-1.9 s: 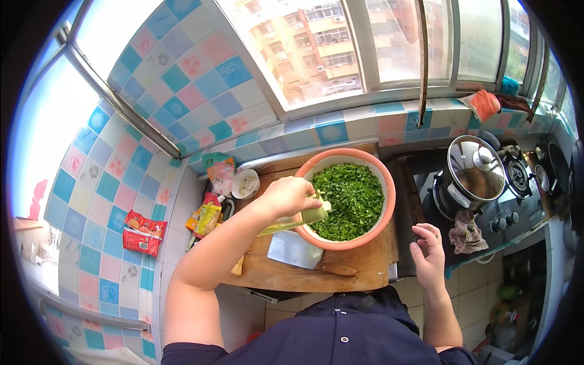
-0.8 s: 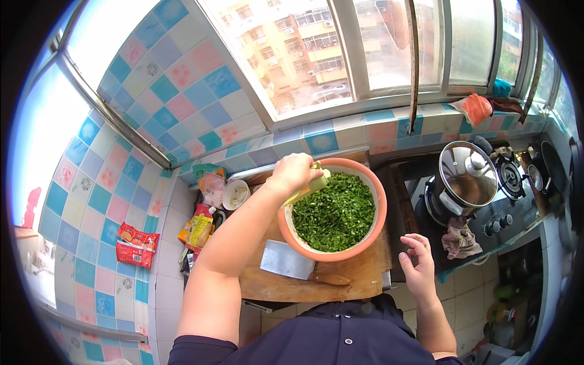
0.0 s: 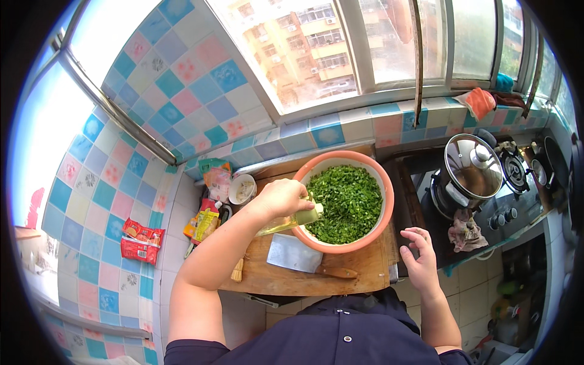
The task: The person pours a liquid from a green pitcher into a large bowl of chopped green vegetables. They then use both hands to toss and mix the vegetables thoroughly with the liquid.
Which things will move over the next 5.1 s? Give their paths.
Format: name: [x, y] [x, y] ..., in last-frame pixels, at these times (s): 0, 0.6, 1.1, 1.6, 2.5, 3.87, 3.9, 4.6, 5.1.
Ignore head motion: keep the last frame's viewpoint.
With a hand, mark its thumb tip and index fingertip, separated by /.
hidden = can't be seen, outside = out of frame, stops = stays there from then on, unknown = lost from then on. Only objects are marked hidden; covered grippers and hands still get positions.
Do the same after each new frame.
green-lidded oil pitcher: [292, 220] [320, 195] [285, 178] [244, 193] [265, 176] stops
chopped green vegetable mixture: [343, 204] [343, 204] [343, 204] [343, 204] [343, 204] [332, 212] [335, 212] [326, 214] [341, 212]
left hand: [312, 207]/[305, 199] [342, 176]/[332, 172] [271, 145]/[276, 153] [226, 184]/[231, 189] [280, 217]/[268, 201] [298, 209]/[284, 188] [298, 205]/[284, 186] [299, 200]/[290, 184] [297, 202]/[289, 184]
right hand: [403, 251]/[403, 235] [407, 253]/[408, 237] [408, 240]/[406, 225] [381, 229]/[376, 218] [343, 177]/[363, 167] [346, 209]/[361, 187] [350, 202]/[369, 189] [329, 221]/[338, 206] [345, 215]/[344, 212]

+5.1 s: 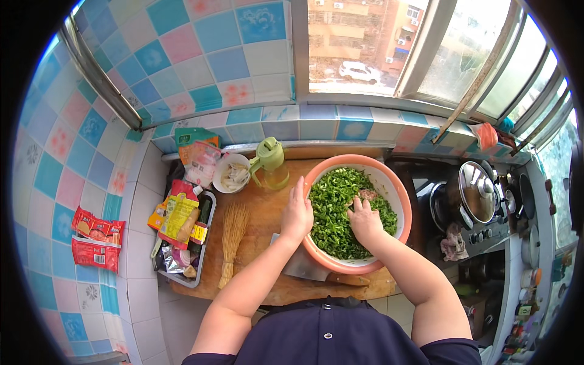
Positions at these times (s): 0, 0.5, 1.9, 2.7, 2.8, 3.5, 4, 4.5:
chopped green vegetable mixture: [349, 214] [352, 215] [351, 218] [351, 220] [352, 221] [351, 222] [352, 219] [350, 229]
right hand: [354, 218]/[351, 213] [364, 181]/[372, 181] [364, 221]/[348, 201] [336, 190]/[337, 204] [343, 199]/[342, 205] [366, 219]/[349, 205] [359, 214]/[353, 189] [316, 213]/[331, 208]

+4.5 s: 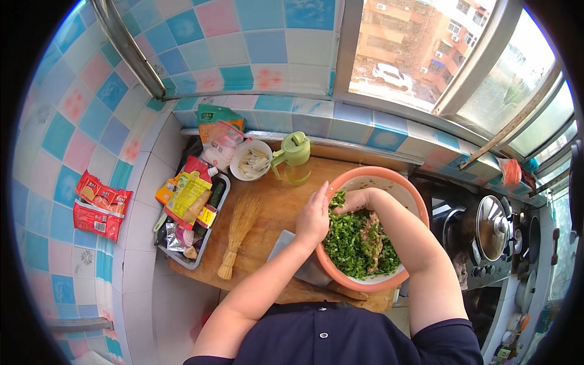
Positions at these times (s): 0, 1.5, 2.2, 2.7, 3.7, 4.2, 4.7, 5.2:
cleaver with wooden handle: [315, 276] [315, 276] [277, 243] [249, 232] stops
left hand: [326, 198]/[325, 182] [299, 259]/[296, 251] [298, 276]/[304, 272] [300, 216]/[294, 195] [321, 204]/[316, 191] stops
right hand: [330, 216]/[346, 213] [371, 238]/[359, 211] [359, 241]/[358, 221] [374, 230]/[388, 208] [351, 274]/[353, 239] [366, 241]/[369, 236] [367, 218]/[383, 195] [341, 230]/[352, 213]

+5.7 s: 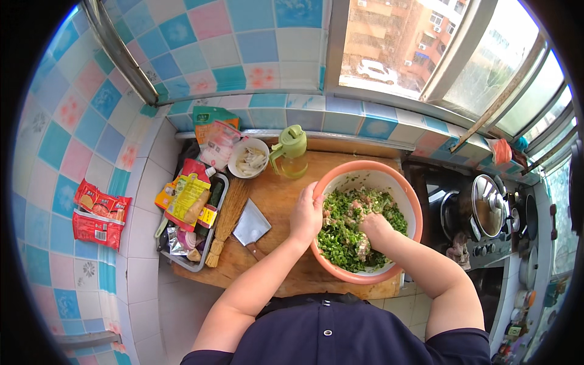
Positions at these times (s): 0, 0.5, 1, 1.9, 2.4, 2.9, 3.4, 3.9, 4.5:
chopped green vegetable mixture: [360, 229] [360, 225] [359, 229] [358, 224] [362, 219] [360, 219] [363, 215] [364, 219] [359, 228]
right hand: [370, 236]/[369, 234] [373, 229]/[364, 206] [327, 235]/[328, 223] [367, 227]/[361, 217] [348, 254]/[341, 247] [366, 222]/[362, 215] [347, 228]/[349, 225] [371, 191]/[369, 182] [373, 241]/[366, 229]

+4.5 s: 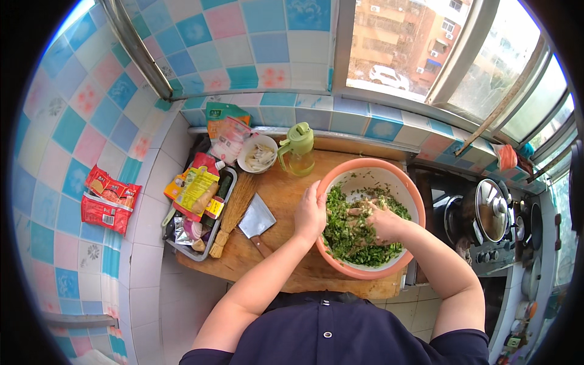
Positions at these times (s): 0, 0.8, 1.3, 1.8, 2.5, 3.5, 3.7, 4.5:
large orange-rimmed bowl: [370, 218] [370, 219] [371, 219] [372, 220] [370, 218] [369, 218] [364, 221] [364, 230]
left hand: [324, 194]/[319, 181] [326, 194]/[320, 182] [324, 192]/[320, 180] [325, 194]/[322, 182] [324, 193]/[319, 180] [318, 200]/[316, 189] [309, 214]/[314, 213] [313, 216]/[311, 203]
right hand: [377, 241]/[370, 230] [369, 223]/[368, 207] [321, 213]/[327, 209] [372, 248]/[367, 237] [351, 206]/[349, 184] [359, 227]/[353, 220] [351, 217]/[354, 207] [354, 258]/[352, 243]

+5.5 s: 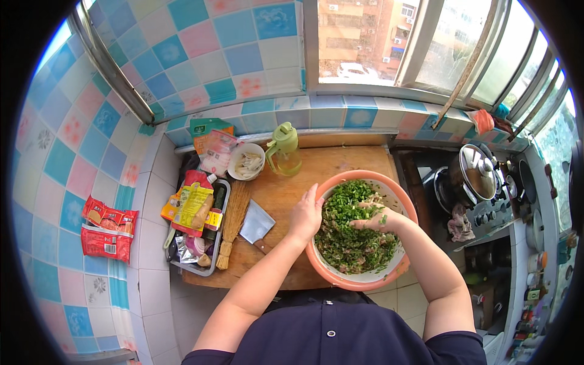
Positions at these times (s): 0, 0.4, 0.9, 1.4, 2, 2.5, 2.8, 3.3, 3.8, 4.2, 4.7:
large orange-rimmed bowl: [361, 230] [362, 230] [361, 230] [360, 230] [362, 231] [361, 230] [362, 230] [360, 229] [362, 218] [357, 216] [357, 217]
chopped green vegetable mixture: [357, 228] [354, 231] [356, 229] [352, 234] [356, 235] [357, 233] [353, 240] [357, 234] [359, 220] [352, 218] [349, 223]
left hand: [321, 198]/[315, 184] [321, 199]/[316, 185] [321, 199]/[316, 185] [319, 196]/[314, 185] [320, 197]/[316, 187] [320, 195]/[316, 186] [321, 195]/[316, 186] [321, 196]/[317, 186] [311, 199]/[307, 190] [309, 207]/[299, 192] [310, 198]/[302, 187]
right hand: [351, 227]/[357, 207] [361, 239]/[360, 232] [368, 237]/[373, 206] [334, 210]/[335, 205] [369, 239]/[364, 234] [367, 228]/[357, 220] [322, 220]/[330, 215] [370, 260]/[348, 248] [354, 224]/[346, 216] [368, 213]/[378, 191] [329, 189]/[329, 187]

